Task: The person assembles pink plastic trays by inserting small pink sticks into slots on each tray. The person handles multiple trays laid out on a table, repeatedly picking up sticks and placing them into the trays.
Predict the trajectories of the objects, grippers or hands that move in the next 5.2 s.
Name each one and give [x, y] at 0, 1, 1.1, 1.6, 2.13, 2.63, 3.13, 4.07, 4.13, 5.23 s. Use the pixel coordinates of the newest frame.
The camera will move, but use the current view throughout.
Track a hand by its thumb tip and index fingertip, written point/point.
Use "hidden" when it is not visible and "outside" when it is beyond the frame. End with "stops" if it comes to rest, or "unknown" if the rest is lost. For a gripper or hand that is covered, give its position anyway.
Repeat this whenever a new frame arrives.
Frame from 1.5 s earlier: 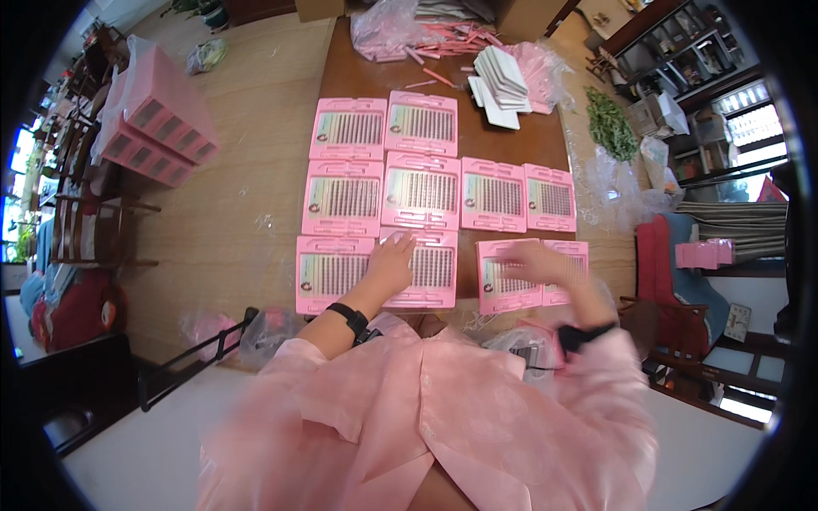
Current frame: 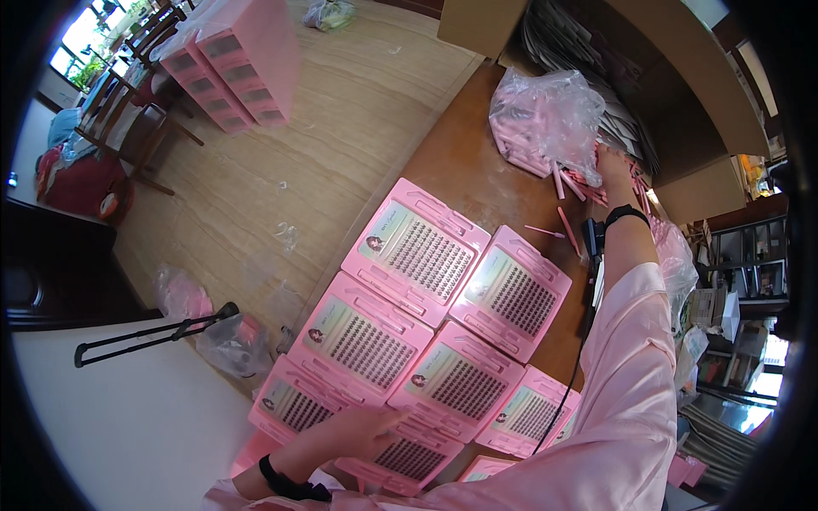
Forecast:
bunch of pink tweezers: hidden hidden hidden outside [396, 484] [426, 459] [280, 382] [299, 323] [300, 323] [306, 318]
pink tweezers: hidden hidden hidden hidden hidden hidden [399, 490] [309, 387] [309, 387] [302, 391]
left hand: [397, 440]/[408, 410] [450, 451]/[468, 442] [450, 496]/outside outside [415, 483]/[423, 477] [433, 458]/[441, 443] [295, 403]/[295, 386] [313, 354]/[295, 338] [313, 354]/[297, 336] [317, 353]/[303, 330]

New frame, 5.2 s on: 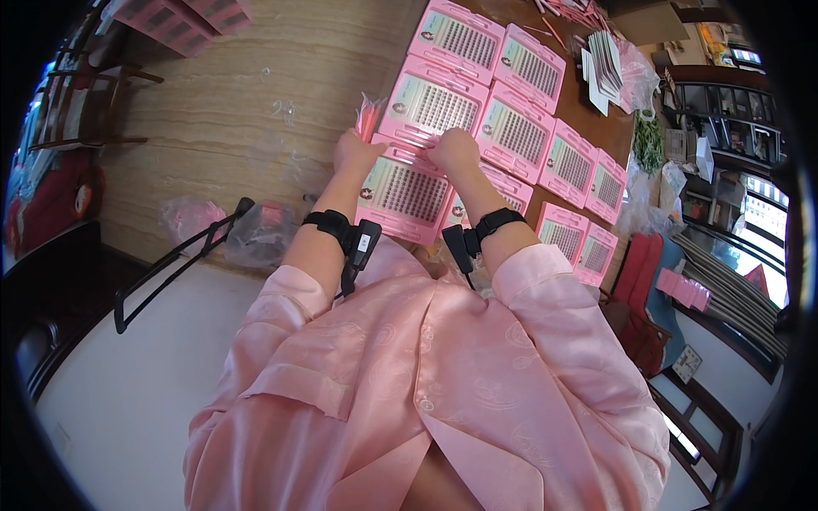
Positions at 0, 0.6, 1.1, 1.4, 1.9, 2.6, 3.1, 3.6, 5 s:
bunch of pink tweezers: [367, 121] [365, 123] [367, 122] [365, 119] [394, 135] [464, 144] [465, 147] [466, 144] [472, 148]
pink tweezers: [481, 221] [481, 221] [481, 221] [481, 221] [475, 220] [505, 171] [496, 171] [492, 173] [488, 168]
left hand: [386, 146]/[363, 137] [388, 146]/[361, 141] [388, 146]/[363, 140] [386, 143]/[362, 140] [405, 142]/[387, 145] [470, 159]/[448, 155] [464, 165]/[452, 155] [474, 168]/[449, 155] [476, 169]/[456, 160]
right hand: [424, 154]/[441, 152] [425, 154]/[431, 152] [422, 153]/[432, 152] [453, 146]/[467, 148] [475, 224]/[476, 219] [513, 182]/[512, 175] [507, 179]/[505, 175] [496, 176]/[505, 183] [495, 170]/[495, 167]

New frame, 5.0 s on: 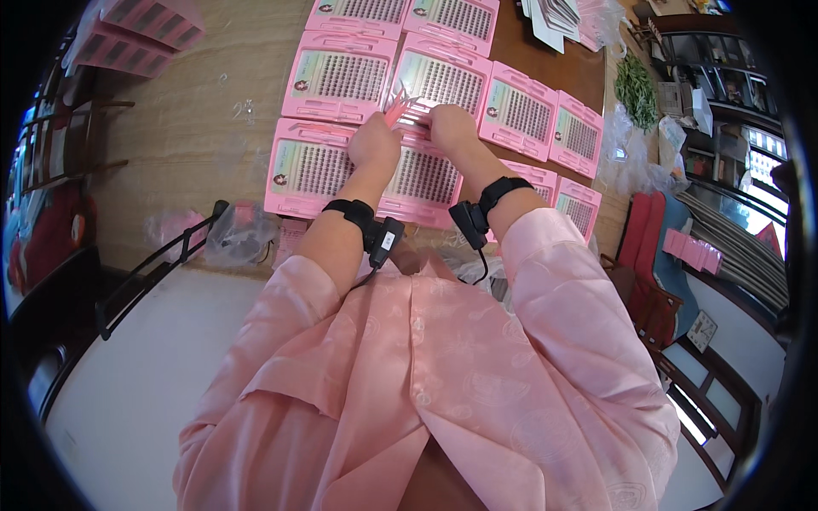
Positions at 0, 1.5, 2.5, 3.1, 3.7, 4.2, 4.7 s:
bunch of pink tweezers: [396, 111] [304, 45] [305, 19] [331, 3] [341, 16] stops
pink tweezers: hidden hidden [312, 19] outside outside outside outside
left hand: [403, 132]/[380, 127] [314, 56]/[305, 54] [314, 24]/[325, 29] [327, 10]/[321, 3] [331, 25]/[326, 17] stops
right hand: [430, 131]/[432, 127] [358, 45]/[359, 44] [317, 12]/[319, 24] outside outside outside outside

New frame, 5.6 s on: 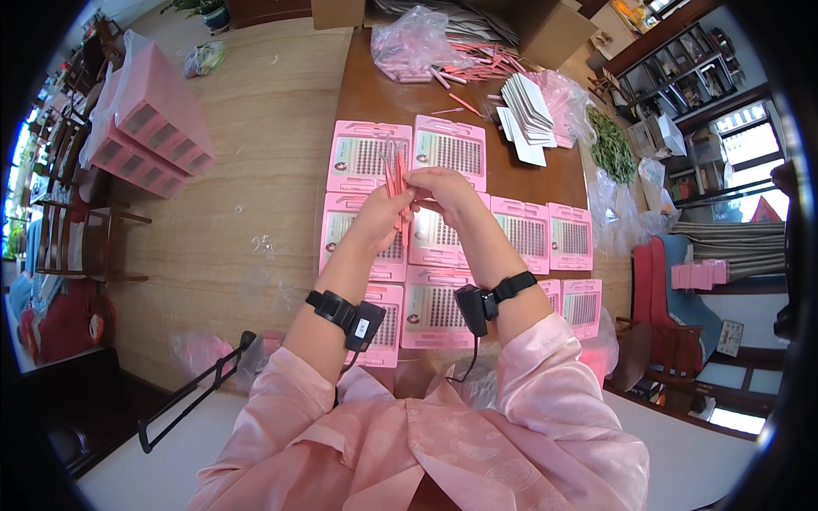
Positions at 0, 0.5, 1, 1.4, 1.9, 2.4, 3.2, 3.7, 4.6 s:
bunch of pink tweezers: [392, 181] [395, 196] [413, 199] [413, 203] [416, 200] [413, 157] [443, 182] stops
pink tweezers: [404, 185] [455, 188] [442, 190] [442, 191] [460, 197] stops
pink tweezers: hidden hidden hidden hidden hidden [433, 175] [441, 128] stops
left hand: [410, 188]/[417, 187] [412, 208]/[412, 206] [411, 213]/[406, 196] [412, 216]/[405, 202] [427, 192]/[434, 192] [422, 142]/[430, 139] [423, 183]/[418, 161] unknown
right hand: [408, 172]/[406, 178] [466, 185]/[463, 188] [448, 189]/[448, 189] [447, 194]/[457, 187] [432, 181]/[437, 189] [438, 165]/[437, 167] [454, 127]/[452, 126] [450, 132]/[460, 133] [451, 133]/[451, 128]

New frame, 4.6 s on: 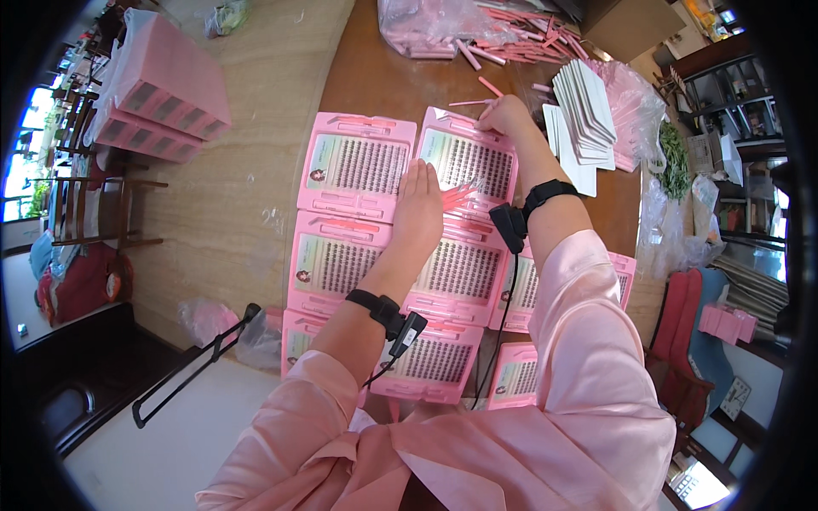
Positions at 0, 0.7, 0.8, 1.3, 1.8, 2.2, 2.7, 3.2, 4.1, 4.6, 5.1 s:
bunch of pink tweezers: [455, 197] [471, 193] [467, 206] [449, 207] [450, 215] [449, 215] [449, 219] [449, 216] [421, 201] [476, 286] [512, 326]
pink tweezers: [467, 123] [478, 138] [478, 138] [478, 125] stops
pink tweezers: hidden hidden hidden hidden hidden hidden hidden hidden hidden [518, 287] [551, 249]
left hand: [429, 195]/[426, 166] [470, 210]/[474, 205] [457, 215]/[462, 205] [429, 212]/[438, 185] [427, 223]/[438, 190] [426, 224]/[438, 192] [426, 227]/[438, 193] [425, 225]/[438, 193] [443, 219]/[450, 216] [485, 308]/[498, 300] [494, 331]/[502, 304]
right hand: [480, 128]/[481, 120] [556, 202]/[552, 204] [546, 216]/[544, 219] [506, 126]/[504, 122] [478, 113]/[482, 123] [478, 114]/[486, 126] [481, 113]/[485, 124] [484, 115]/[487, 124] [470, 167]/[467, 172] [515, 288]/[513, 289] [558, 257]/[553, 259]

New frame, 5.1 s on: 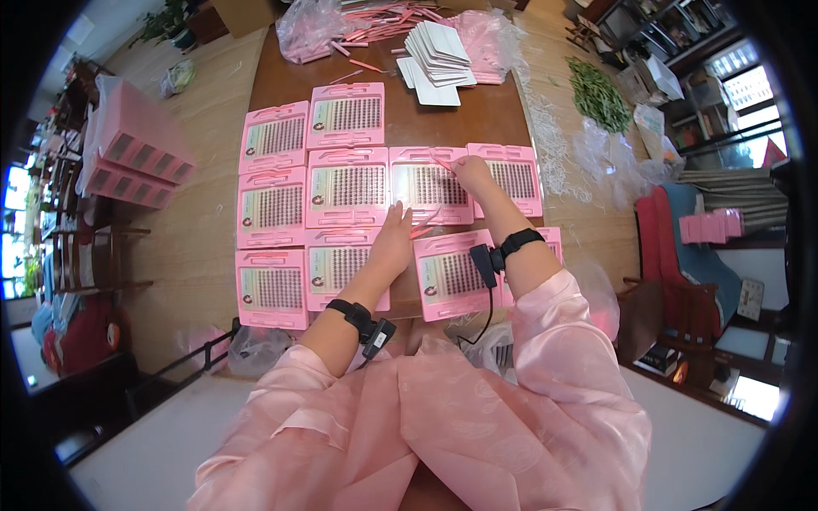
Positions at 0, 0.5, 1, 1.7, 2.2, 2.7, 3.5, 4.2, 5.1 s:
bunch of pink tweezers: [422, 229] [423, 232] [423, 235] [427, 235] [428, 235] [430, 231] [429, 230] [432, 232] [451, 256]
pink tweezers: [445, 164] [415, 150] [417, 154] [423, 155] [420, 154] [426, 137] [425, 151] [428, 152] [425, 167]
left hand: [406, 236]/[406, 211] [406, 235]/[404, 215] [406, 240]/[405, 215] [407, 242]/[407, 214] [409, 242]/[407, 214] [411, 241]/[407, 214] [409, 242]/[408, 213] [412, 243]/[409, 213] [458, 272]/[459, 277]
right hand: [453, 167]/[451, 173] [426, 148]/[424, 147] [424, 151]/[426, 151] [432, 160]/[436, 154] [432, 154]/[437, 152] [435, 148]/[441, 144] [429, 149]/[433, 148] [435, 150]/[434, 139] [448, 258]/[439, 261]

